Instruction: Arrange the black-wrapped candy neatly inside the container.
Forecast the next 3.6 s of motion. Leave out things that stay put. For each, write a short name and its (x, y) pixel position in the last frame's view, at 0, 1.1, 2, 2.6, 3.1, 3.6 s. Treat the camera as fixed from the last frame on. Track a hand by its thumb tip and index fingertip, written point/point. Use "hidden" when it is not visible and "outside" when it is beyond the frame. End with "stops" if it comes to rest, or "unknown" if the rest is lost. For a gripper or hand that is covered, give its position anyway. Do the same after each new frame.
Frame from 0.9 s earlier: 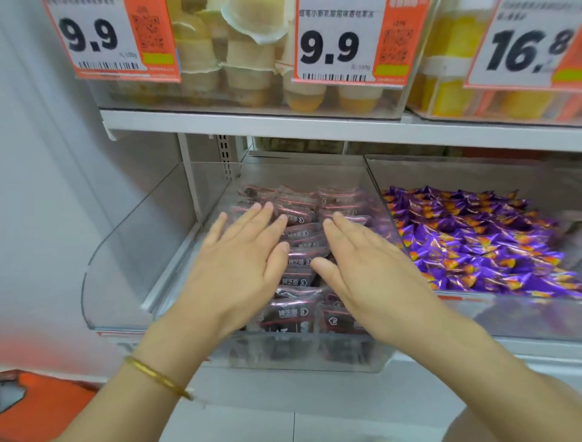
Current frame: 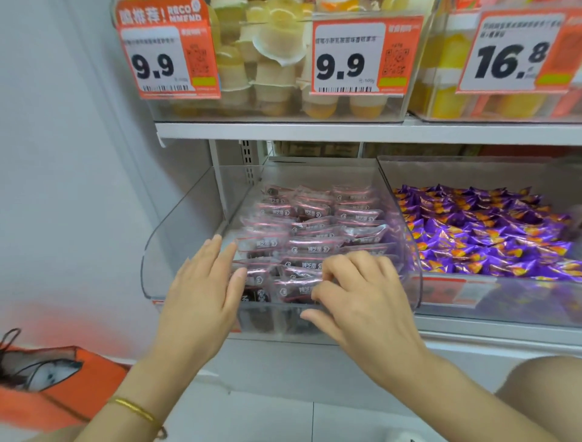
clear plastic bin of black-wrapped candy: (286, 251) (292, 232) (286, 233) stops
left hand: (243, 271)/(235, 240) (245, 230)/(242, 205) (304, 205)/(304, 188) (463, 223)/(465, 198) (468, 247)/(453, 227) (466, 223)/(453, 201)
right hand: (305, 306)/(328, 300) (300, 272)/(318, 270) (313, 217)/(327, 195) (510, 236)/(484, 225) (502, 248)/(490, 252) (489, 221)/(493, 202)

